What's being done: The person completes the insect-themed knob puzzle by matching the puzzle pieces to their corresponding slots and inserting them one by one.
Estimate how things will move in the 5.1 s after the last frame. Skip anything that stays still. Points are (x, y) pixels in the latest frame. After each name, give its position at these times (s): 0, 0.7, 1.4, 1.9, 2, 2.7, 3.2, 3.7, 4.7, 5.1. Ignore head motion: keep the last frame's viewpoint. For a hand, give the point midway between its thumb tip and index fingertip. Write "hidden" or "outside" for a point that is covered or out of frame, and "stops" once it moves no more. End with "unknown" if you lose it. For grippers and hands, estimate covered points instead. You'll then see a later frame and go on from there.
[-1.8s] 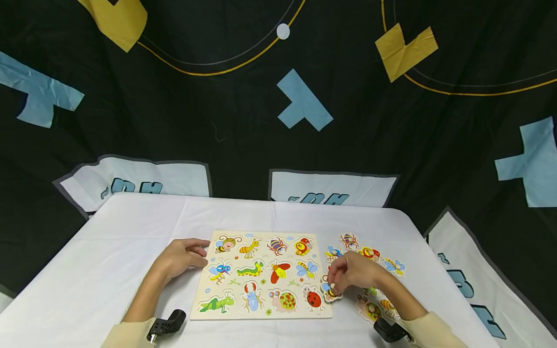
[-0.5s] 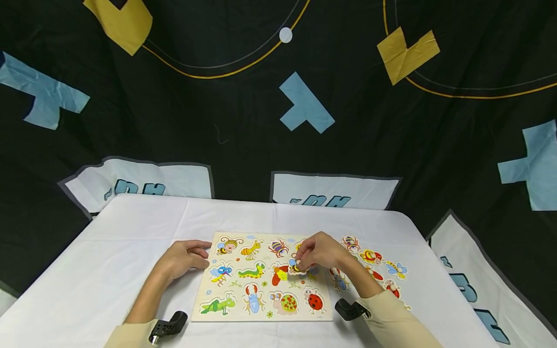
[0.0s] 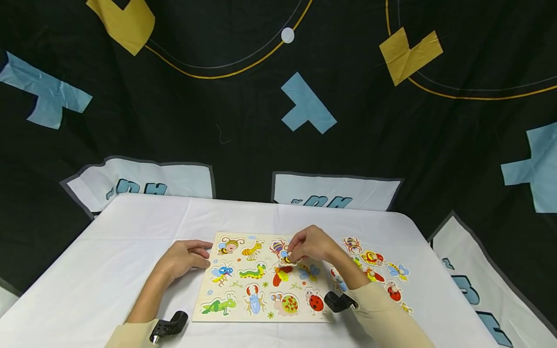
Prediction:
bee puzzle piece: (287, 257) (272, 246) (255, 242) (244, 241) (241, 240) (231, 242) (226, 244) stops
right hand: (283, 256) (266, 244) (249, 241) (238, 239) (236, 239) (226, 240) (221, 243) stops

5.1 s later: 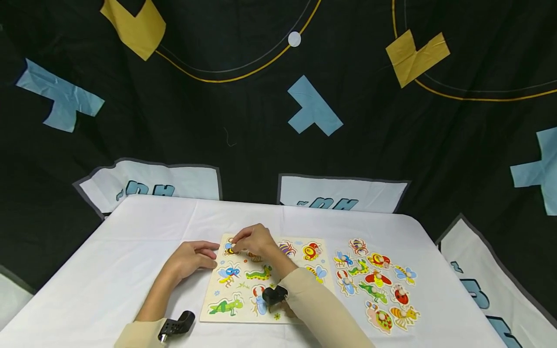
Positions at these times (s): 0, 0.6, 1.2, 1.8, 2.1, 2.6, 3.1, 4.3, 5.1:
right hand: (227, 244) (229, 244) (245, 242) (264, 239) (273, 239) (293, 241) (312, 242) (353, 258) (374, 279)

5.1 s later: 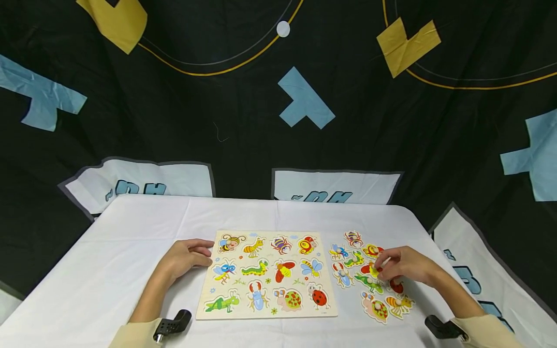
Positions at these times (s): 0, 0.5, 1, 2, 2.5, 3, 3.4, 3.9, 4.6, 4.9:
orange ant puzzle piece: (399, 304) (399, 304) (399, 304) (398, 306) (398, 304) (392, 291) (377, 278) (361, 270) (341, 261) (331, 259)
right hand: (369, 271) (378, 283) (385, 293) (387, 299) (388, 298) (382, 285) (367, 274) (352, 266) (331, 257) (322, 252)

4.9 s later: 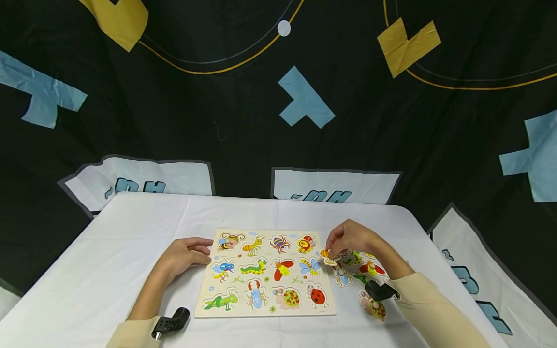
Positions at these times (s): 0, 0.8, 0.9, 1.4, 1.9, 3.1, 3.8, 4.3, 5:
orange ant puzzle piece: (330, 257) (304, 249) (300, 248) (282, 246) (273, 246) (254, 246) stops
right hand: (321, 251) (296, 244) (293, 243) (275, 243) (265, 242) (248, 242) (244, 244) stops

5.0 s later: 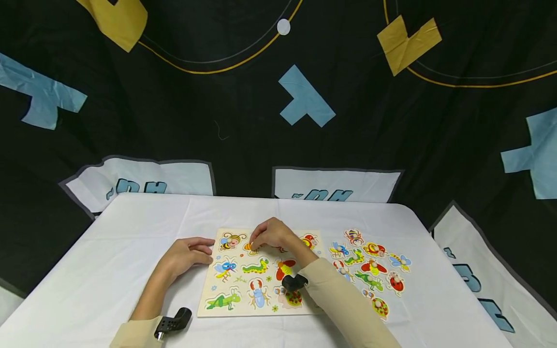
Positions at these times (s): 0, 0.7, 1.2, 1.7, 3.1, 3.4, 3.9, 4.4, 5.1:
right hand: (245, 244) (246, 243) (252, 241) (270, 233) (329, 222) (337, 223) (344, 227) (345, 233) (345, 236)

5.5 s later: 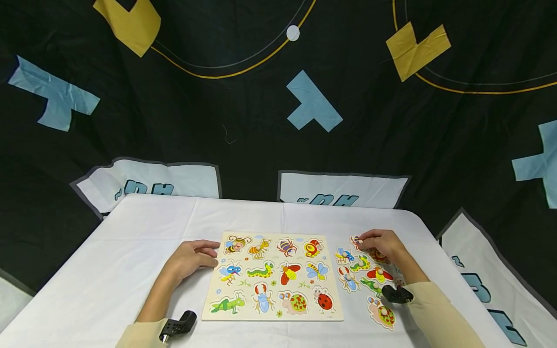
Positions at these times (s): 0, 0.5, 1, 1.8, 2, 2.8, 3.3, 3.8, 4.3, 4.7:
striped spider puzzle piece: (359, 243) (360, 242) (359, 243) (358, 243) (356, 242) (344, 241) (335, 240) (324, 240) (309, 241) (299, 241)
right hand: (351, 240) (352, 241) (352, 240) (351, 240) (350, 239) (337, 238) (328, 236) (317, 238) (303, 237) (293, 238)

